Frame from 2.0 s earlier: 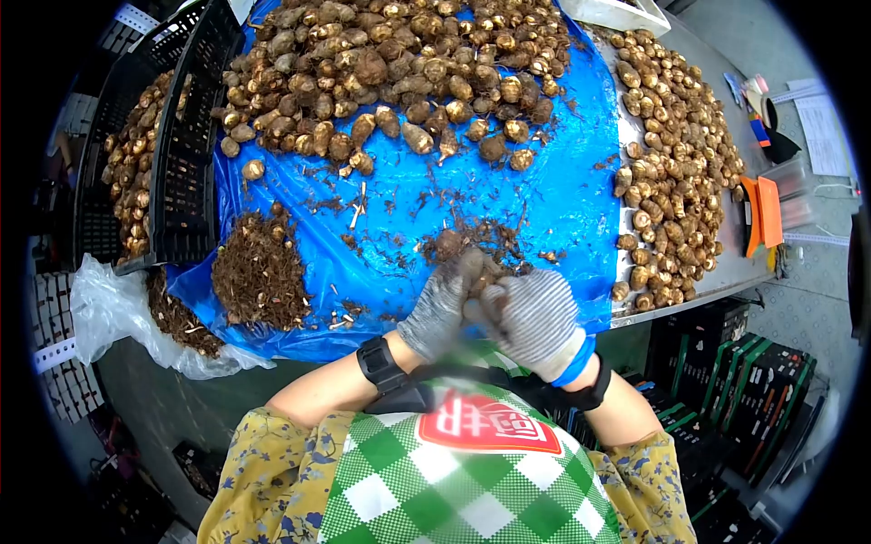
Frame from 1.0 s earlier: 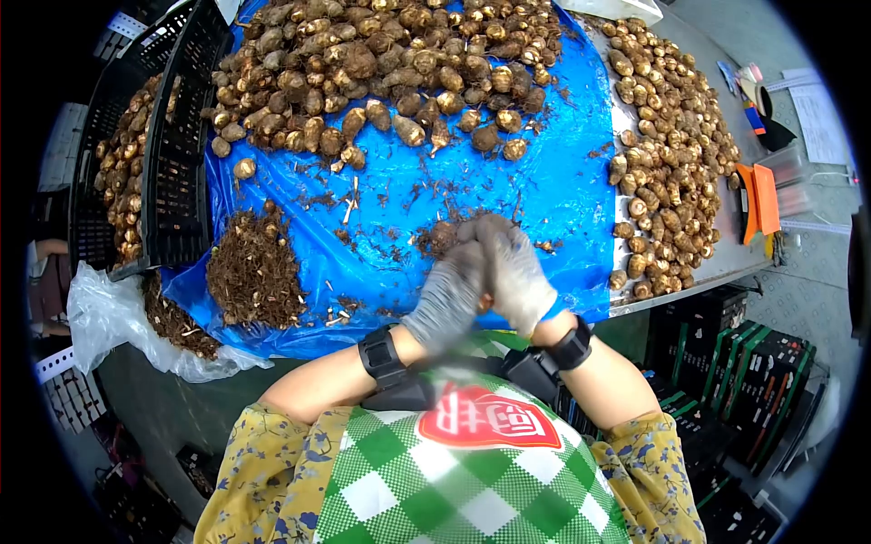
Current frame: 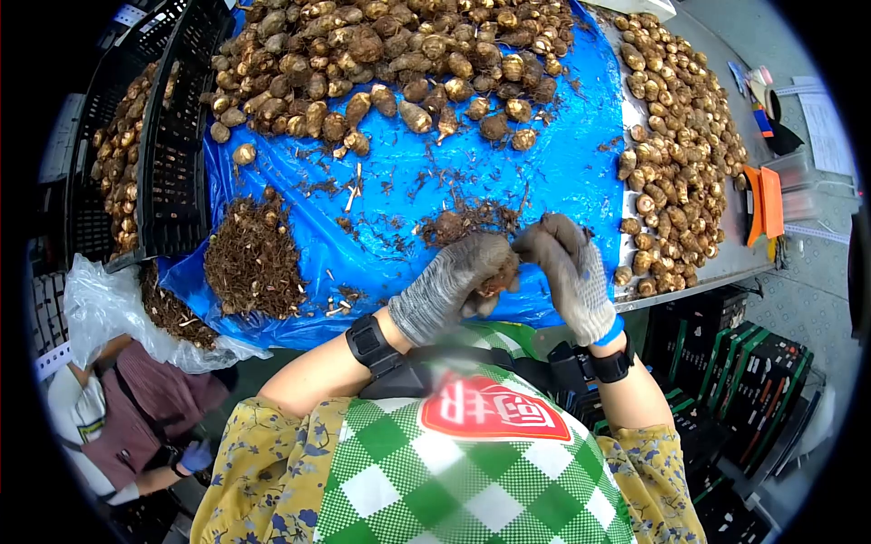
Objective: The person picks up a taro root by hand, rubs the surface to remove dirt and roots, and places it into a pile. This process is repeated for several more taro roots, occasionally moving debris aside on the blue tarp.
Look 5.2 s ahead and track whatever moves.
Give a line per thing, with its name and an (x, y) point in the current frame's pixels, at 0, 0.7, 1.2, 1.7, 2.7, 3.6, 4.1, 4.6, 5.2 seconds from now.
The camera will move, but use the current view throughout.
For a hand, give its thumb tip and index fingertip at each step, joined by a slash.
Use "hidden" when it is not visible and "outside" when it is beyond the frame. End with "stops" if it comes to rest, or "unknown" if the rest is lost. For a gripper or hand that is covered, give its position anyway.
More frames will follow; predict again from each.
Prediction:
left hand: (493, 242)/(510, 276) (482, 233)/(507, 262) (483, 228)/(515, 244) (492, 227)/(514, 249) (509, 234)/(536, 279) (515, 246)/(541, 278) (491, 230)/(516, 249) (499, 223)/(542, 261) (487, 223)/(534, 260)
right hand: (523, 266)/(522, 245) (508, 302)/(509, 300) (484, 296)/(488, 225) (498, 258)/(484, 223) (535, 266)/(515, 239) (528, 249)/(499, 240) (495, 272)/(489, 244) (513, 279)/(498, 250) (555, 222)/(539, 220)

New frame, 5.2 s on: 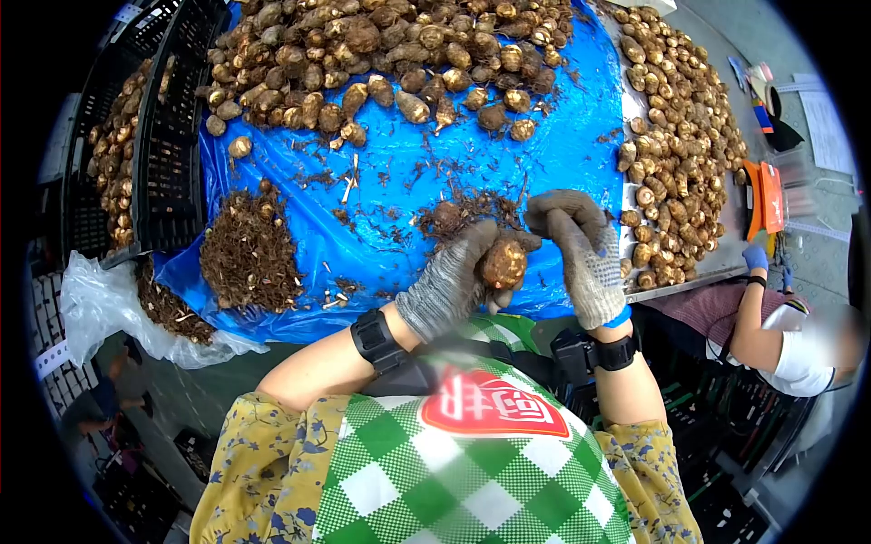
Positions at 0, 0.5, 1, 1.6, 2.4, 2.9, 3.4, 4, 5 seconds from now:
left hand: (486, 212)/(534, 250) (508, 238)/(521, 252) (487, 226)/(522, 241) (500, 228)/(525, 260) (498, 254)/(521, 250) (502, 216)/(541, 249) (490, 215)/(512, 261) (487, 211)/(526, 232) (501, 224)/(527, 245)
right hand: (556, 211)/(538, 209) (505, 285)/(527, 271) (516, 270)/(522, 222) (495, 288)/(488, 241) (532, 251)/(515, 222) (522, 250)/(506, 221) (489, 254)/(496, 234) (495, 284)/(506, 220) (504, 291)/(516, 226)

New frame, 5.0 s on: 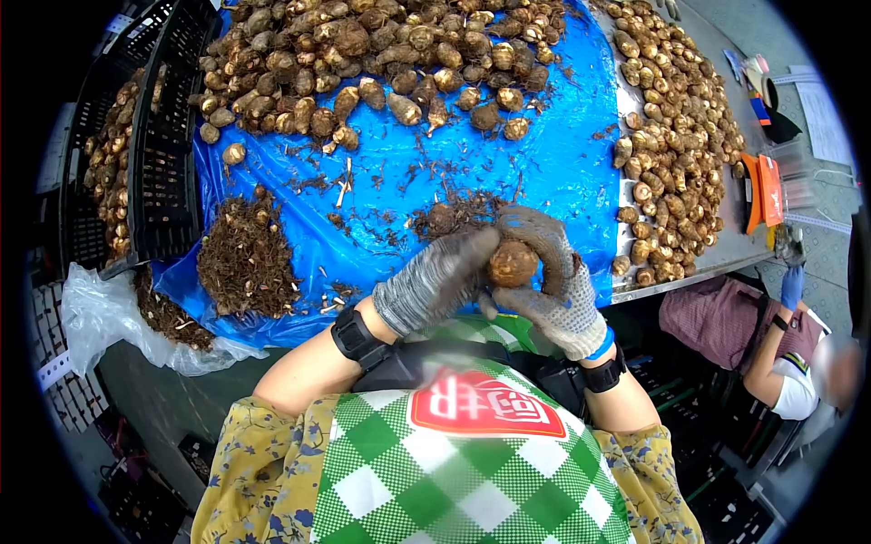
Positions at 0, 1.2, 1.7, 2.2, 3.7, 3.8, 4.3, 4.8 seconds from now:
round brown taro root: (512, 264) (514, 268) (508, 254) (501, 264) (500, 245) (497, 246) (533, 228) hidden
left hand: (492, 227)/(520, 247) (512, 268)/(516, 247) (505, 267)/(513, 232) (510, 292)/(512, 244) (482, 235)/(517, 244) (468, 228)/(516, 254) (481, 231)/(485, 265) (433, 236)/(450, 209)
right hand: (497, 294)/(508, 228) (527, 232)/(507, 234) (546, 245)/(534, 233) (511, 261)/(509, 243) (550, 239)/(546, 237) (545, 248)/(545, 240) (525, 251)/(528, 207) (574, 214)/(557, 215)

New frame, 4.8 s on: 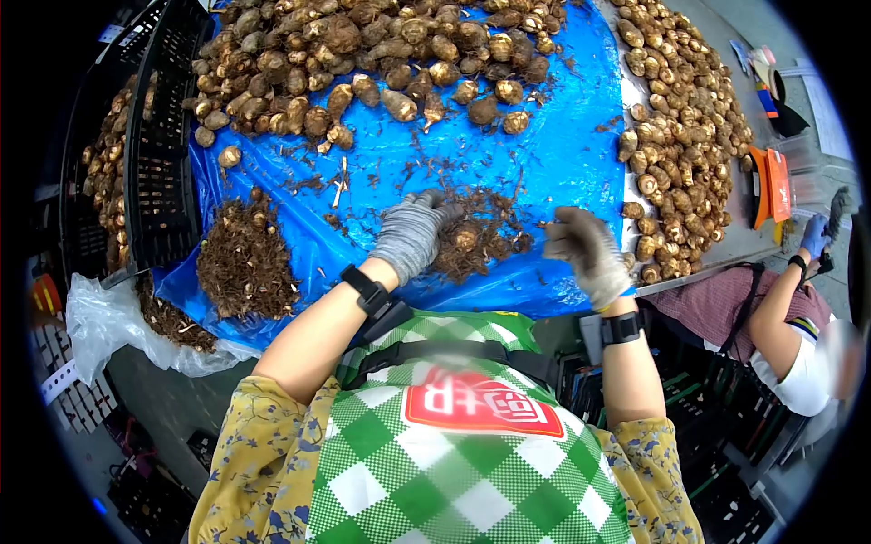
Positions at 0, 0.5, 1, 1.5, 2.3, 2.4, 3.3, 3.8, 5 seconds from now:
brown taro root with pale tip: (444, 212) (448, 248) (472, 278) (492, 272) (504, 271) (499, 274) (489, 271) (479, 252) (483, 265)
left hand: (431, 236)/(448, 208) (446, 209)/(456, 248) (477, 273)/(487, 239) (487, 248)/(489, 250) (495, 263)/(512, 239) (507, 280)/(518, 251) (509, 304)/(509, 246) (484, 260)/(491, 221) (477, 233)/(506, 251)
right hand: (576, 212)/(558, 213) (453, 272)/(464, 218) (464, 302)/(492, 271) (508, 260)/(502, 246) (520, 267)/(525, 248) (506, 275)/(516, 255) (503, 261)/(511, 262) (501, 265)/(520, 239) (469, 279)/(513, 256)

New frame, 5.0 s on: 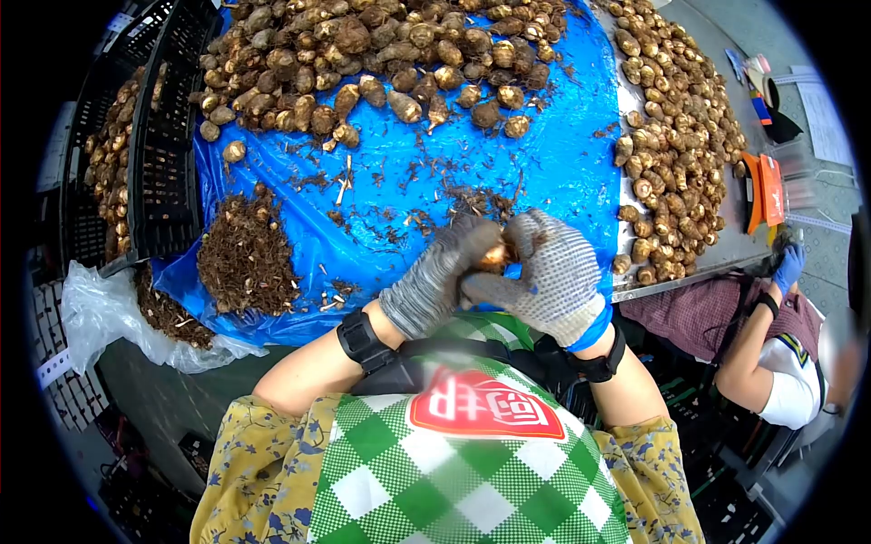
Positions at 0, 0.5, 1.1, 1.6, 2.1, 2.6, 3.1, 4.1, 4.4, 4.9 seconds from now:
brown taro root with pale tip: (491, 253) (480, 249) (494, 248) (472, 243) (475, 254) (468, 245) (467, 253) (468, 250) (455, 240) (498, 238)
left hand: (485, 224)/(510, 244) (466, 216)/(499, 245) (491, 234)/(507, 249) (452, 199)/(493, 215) (494, 263)/(494, 238) (449, 202)/(486, 224) (454, 210)/(485, 239) (475, 225)/(490, 240) (436, 201)/(473, 226) (469, 205)/(514, 247)
right hand: (476, 269)/(517, 249) (492, 268)/(525, 286) (475, 268)/(510, 265) (511, 253)/(524, 260) (460, 280)/(497, 277) (510, 249)/(514, 243) (466, 284)/(504, 291) (458, 284)/(486, 281) (497, 272)/(500, 259) (506, 258)/(496, 222)

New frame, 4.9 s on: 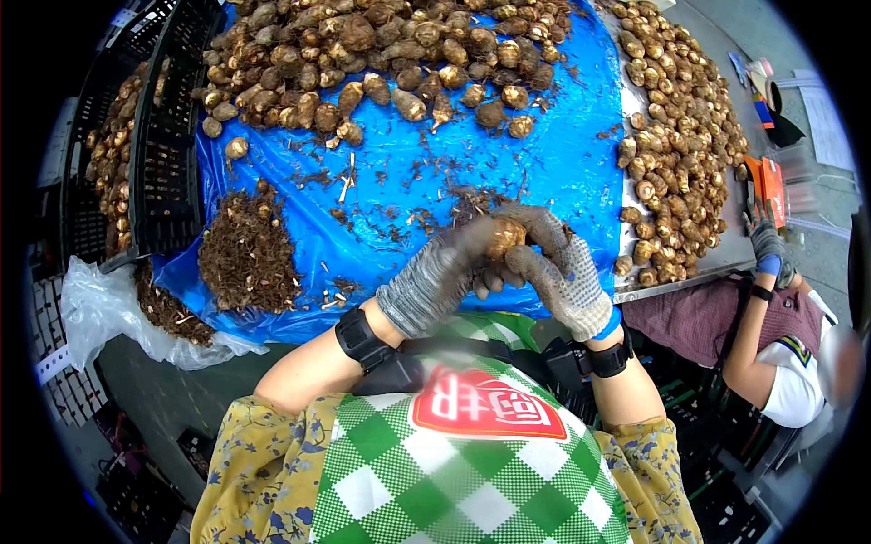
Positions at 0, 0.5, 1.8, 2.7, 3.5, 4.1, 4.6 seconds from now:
small taro root with white end: hidden hidden (469, 239) (476, 238) (484, 238) (488, 241) (497, 251)
left hand: (475, 204)/(518, 247) (469, 201)/(505, 263) (461, 249)/(463, 238) (479, 263)/(481, 214) (479, 246)/(495, 221) (474, 244)/(494, 213) (499, 287)/(502, 229)
right hand: (511, 258)/(501, 222) (490, 266)/(490, 208) (626, 225)/(601, 225) (484, 249)/(486, 223) (510, 248)/(524, 265) (499, 258)/(510, 273) (485, 260)/(490, 251)

